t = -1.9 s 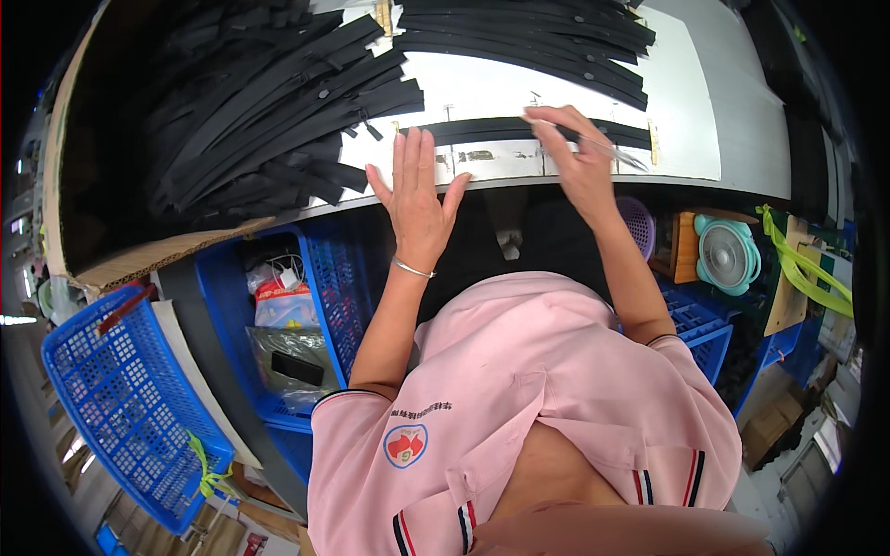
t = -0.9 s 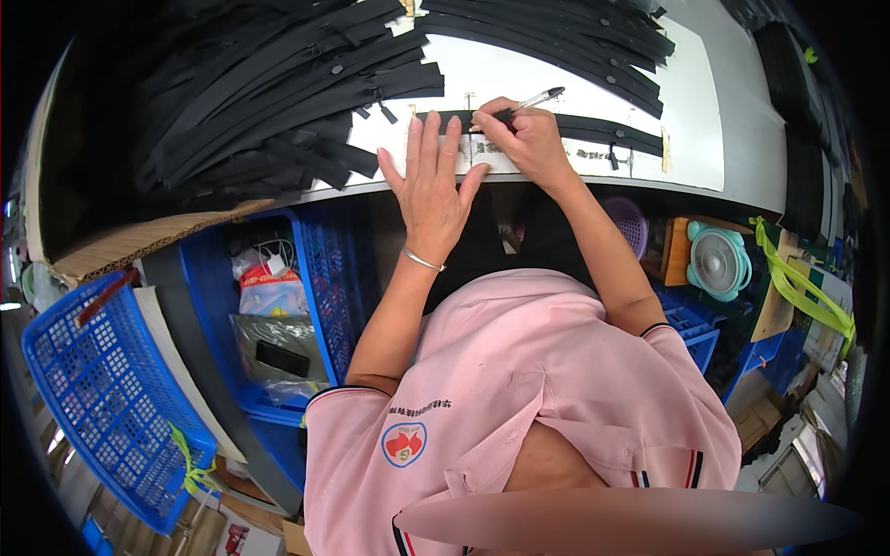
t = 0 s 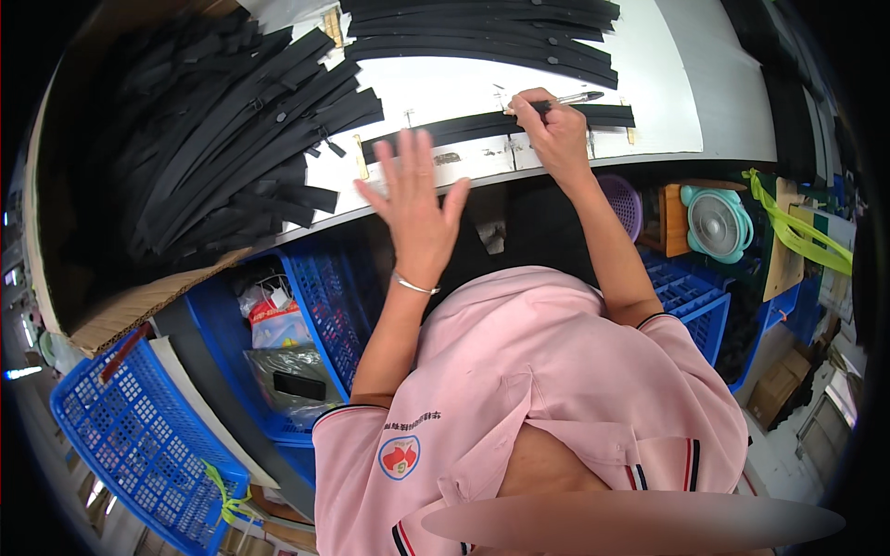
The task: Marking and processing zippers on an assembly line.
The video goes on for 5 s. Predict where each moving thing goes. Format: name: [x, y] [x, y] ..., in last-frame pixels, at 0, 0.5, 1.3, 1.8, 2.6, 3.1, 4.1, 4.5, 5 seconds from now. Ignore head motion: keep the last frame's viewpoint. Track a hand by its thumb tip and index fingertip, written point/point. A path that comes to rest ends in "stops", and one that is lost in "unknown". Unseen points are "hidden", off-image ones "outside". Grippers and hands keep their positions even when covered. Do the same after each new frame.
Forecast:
clear pen with black grip: [553, 103] [546, 106] [636, 103] [616, 105] [604, 106] [659, 127] [645, 121] [604, 186] [615, 170]
black zipper: [501, 122] [498, 123] [487, 124] [493, 126] [488, 126] [494, 96] [490, 62] stops
black zipper: hidden hidden hidden hidden hidden hidden [267, 175] [447, 144] [494, 115]
left hand: [464, 181]/[424, 134] [509, 175]/[484, 129] [499, 172]/[478, 131] [569, 124]/[567, 115] [566, 124]/[566, 116] [568, 115]/[563, 85] [393, 108]/[390, 106] [548, 125]/[544, 121] [510, 130]/[508, 107]
right hand: [515, 102]/[514, 107] [510, 109]/[511, 114] [598, 95]/[590, 99] [584, 100]/[581, 105] [576, 107]/[576, 114] [621, 107]/[614, 109] [608, 95]/[604, 91] [585, 138]/[593, 125] [608, 142]/[615, 124]

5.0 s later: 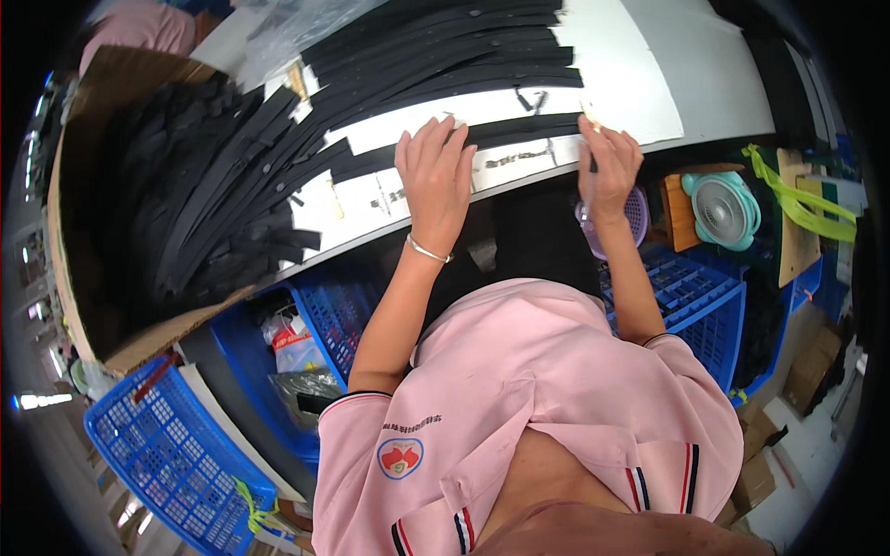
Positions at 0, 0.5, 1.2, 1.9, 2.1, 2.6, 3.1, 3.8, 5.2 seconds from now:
clear pen with black grip: [590, 174] [595, 176] [444, 142] [425, 148] [424, 151] [514, 119] [514, 118] [505, 126] [582, 182]
black zipper: [456, 139] [460, 149] [460, 152] [456, 151] [455, 151] [455, 151] [462, 149] [461, 148] [474, 142]
left hand: [472, 152]/[467, 129] [413, 205]/[382, 177] [421, 206]/[383, 177] unknown
right hand: [580, 145]/[582, 126] [586, 140]/[585, 123] [402, 156]/[404, 152] [395, 169]/[393, 168] [399, 175]/[402, 172] [468, 124]/[470, 129] [471, 123]/[473, 129] [466, 132]/[476, 139] [570, 153]/[574, 125]

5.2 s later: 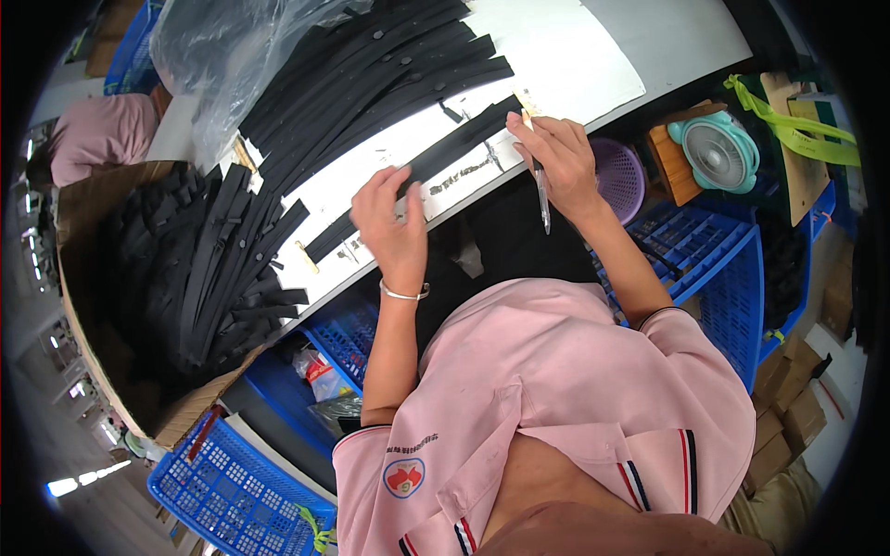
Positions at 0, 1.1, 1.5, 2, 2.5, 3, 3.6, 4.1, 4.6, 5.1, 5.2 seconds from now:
clear pen with black grip: [538, 178] [541, 179] [544, 106] [517, 99] [521, 105] [552, 95] [510, 133] [463, 109] [481, 205] [550, 158] [552, 158]
black zipper: [414, 171] [416, 173] [409, 176] [408, 176] [409, 175] [407, 181] [386, 143] [365, 111] [371, 116] stops
black zipper: hidden hidden hidden hidden hidden hidden hidden [257, 299] [338, 241] [399, 172] [399, 172]
left hand: [415, 186]/[407, 170] [468, 141]/[468, 132] [471, 139]/[470, 129] [472, 140]/[470, 130] [473, 140]/[470, 129] [476, 166]/[469, 139] [345, 196]/[335, 170] [327, 208]/[313, 199] [431, 183]/[418, 152] [386, 239]/[344, 221] [370, 238]/[328, 221]
right hand: [520, 147]/[511, 121] [524, 143]/[513, 122] [497, 111]/[490, 104] [481, 116]/[489, 116] [483, 123]/[486, 122] [508, 107]/[507, 116] [479, 111]/[454, 92] [448, 89]/[424, 68] [462, 182]/[442, 157] [533, 133]/[524, 107] [534, 131]/[523, 106]

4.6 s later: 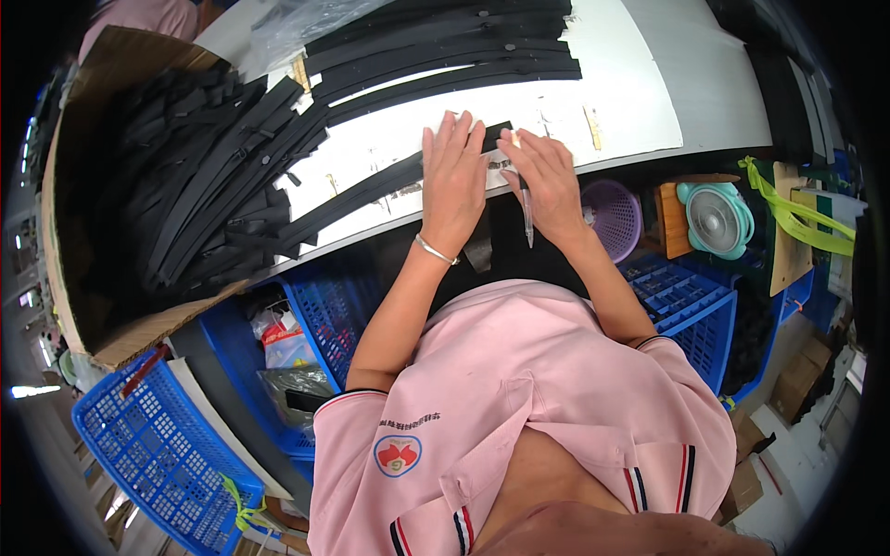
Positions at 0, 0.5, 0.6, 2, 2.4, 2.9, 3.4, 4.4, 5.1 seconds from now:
clear pen with black grip: [526, 195] [593, 174] [595, 175] [426, 143] [430, 146] [453, 177] [502, 159] [509, 128] [507, 134]
black zipper: [373, 188] [456, 141] [454, 142] hidden hidden [448, 149] [456, 147] stops
left hand: [484, 161]/[483, 128] [419, 202]/[385, 169] [402, 196]/[367, 165] unknown
right hand: [511, 169]/[508, 139] [583, 148]/[586, 123] [584, 148]/[585, 122] [394, 158]/[396, 156] [396, 168]/[404, 171] [436, 158]/[421, 146] [485, 144]/[474, 127] [473, 130]/[476, 128] [476, 141]/[483, 147]

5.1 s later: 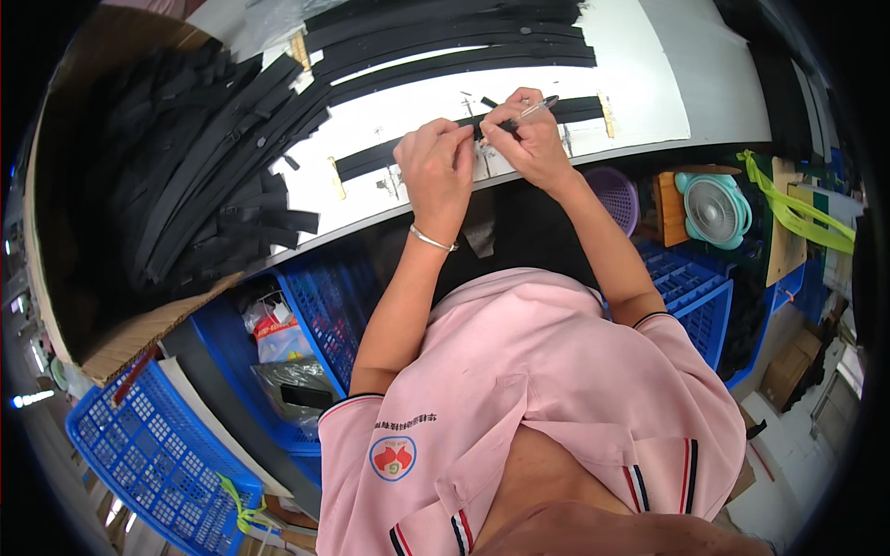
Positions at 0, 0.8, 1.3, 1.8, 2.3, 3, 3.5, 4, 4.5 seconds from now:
clear pen with black grip: [520, 118] [600, 100] [597, 104] [616, 108] [628, 114] [623, 106] [563, 148] [611, 155] [508, 117]
black zipper: [469, 129] [463, 134] [466, 134] [466, 134] [452, 72] stops
black zipper: hidden hidden hidden hidden hidden [269, 184] [429, 128] [477, 119] [470, 128]
left hand: [468, 141]/[467, 135] [542, 122]/[544, 111] [539, 121]/[542, 111] [537, 143]/[536, 115] [481, 87]/[477, 58] [377, 124]/[373, 106] [482, 156]/[461, 115] [408, 178]/[361, 150] [412, 185]/[372, 153]
right hand: [488, 125]/[494, 131] [565, 92]/[564, 100] [566, 100]/[563, 109] [579, 102]/[574, 111] [592, 92]/[581, 85] [584, 87]/[574, 76] [550, 137]/[550, 110] [597, 135]/[599, 113] [458, 118]/[448, 111]

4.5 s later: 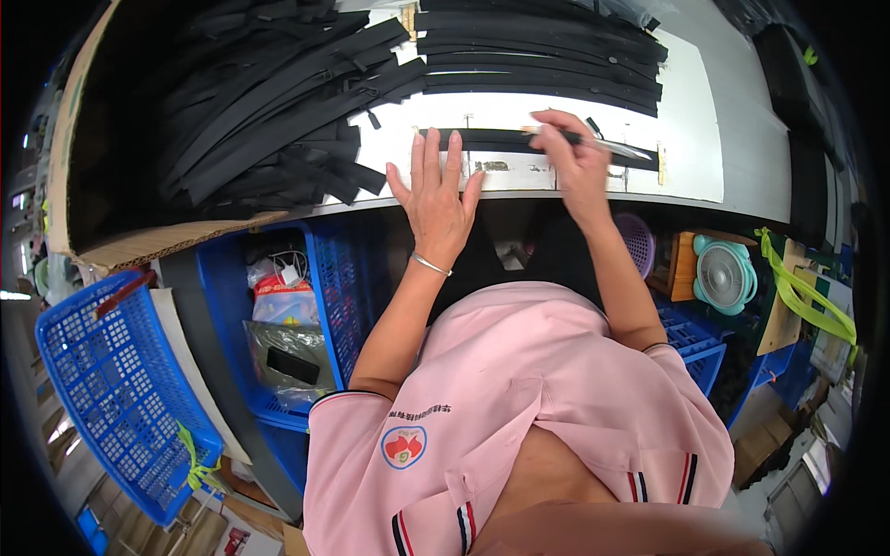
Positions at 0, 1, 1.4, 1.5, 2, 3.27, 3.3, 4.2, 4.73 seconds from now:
clear pen with black grip: [587, 142] [518, 130] [571, 136] [603, 140] [592, 138] [666, 153] [666, 152] [652, 152] [678, 171]
right hand: [545, 129]/[535, 120] [483, 137]/[484, 143] [533, 131]/[527, 139] [563, 128]/[558, 135] [562, 131]/[562, 135] [643, 138]/[633, 144] [641, 137]/[631, 144] [627, 144]/[621, 149] [654, 150]/[644, 152]

